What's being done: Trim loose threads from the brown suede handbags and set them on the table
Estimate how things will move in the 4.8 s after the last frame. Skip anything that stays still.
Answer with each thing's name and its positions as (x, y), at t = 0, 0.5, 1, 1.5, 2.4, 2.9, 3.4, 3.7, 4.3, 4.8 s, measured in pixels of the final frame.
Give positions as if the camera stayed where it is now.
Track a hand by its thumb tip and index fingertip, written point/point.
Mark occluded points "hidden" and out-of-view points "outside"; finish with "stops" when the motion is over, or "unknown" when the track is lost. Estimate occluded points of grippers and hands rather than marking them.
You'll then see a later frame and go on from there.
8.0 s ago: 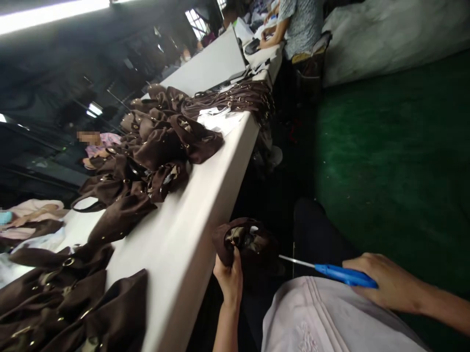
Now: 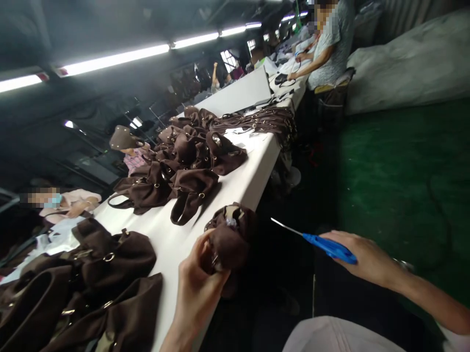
blue long-nozzle lighter: (322, 243) (360, 295) (340, 257) (354, 253) (390, 269) (398, 306) (401, 302) (405, 275) (399, 273) (357, 245)
brown suede handbag: (230, 238) (290, 277) (338, 279) (348, 286) (343, 281) (339, 290) (346, 295) (349, 294) (349, 295) (346, 292)
left hand: (230, 254)/(223, 227) (298, 292)/(281, 266) (328, 270)/(313, 251) (338, 267)/(329, 258) (347, 298)/(344, 289) unknown
right hand: (323, 249)/(311, 235) (352, 306)/(341, 268) (333, 273)/(337, 257) (351, 263)/(350, 249) (377, 276)/(378, 271) (381, 303)/(373, 292) (387, 303)/(382, 292) (387, 282)/(402, 287) (380, 281)/(388, 280) (350, 256)/(361, 257)

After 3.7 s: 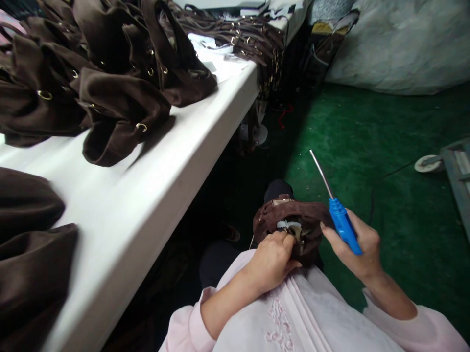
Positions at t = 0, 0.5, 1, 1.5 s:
blue long-nozzle lighter: (340, 218) (336, 217) (310, 195) (289, 262)
brown suede handbag: (289, 232) (289, 232) (285, 230) (230, 210)
left hand: (299, 261)/(294, 250) (282, 236)/(282, 205) (284, 243)/(283, 232) (228, 212)/(221, 203)
right hand: (324, 223)/(333, 227) (319, 222)/(324, 222) (301, 204)/(309, 204) (299, 262)/(305, 267)

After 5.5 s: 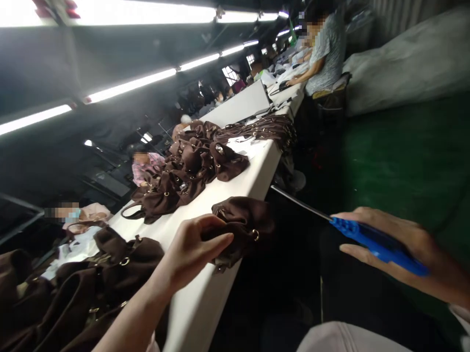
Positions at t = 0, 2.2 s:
brown suede handbag: (241, 230) (293, 307)
left hand: (234, 234)/(228, 234) (280, 319)/(287, 318)

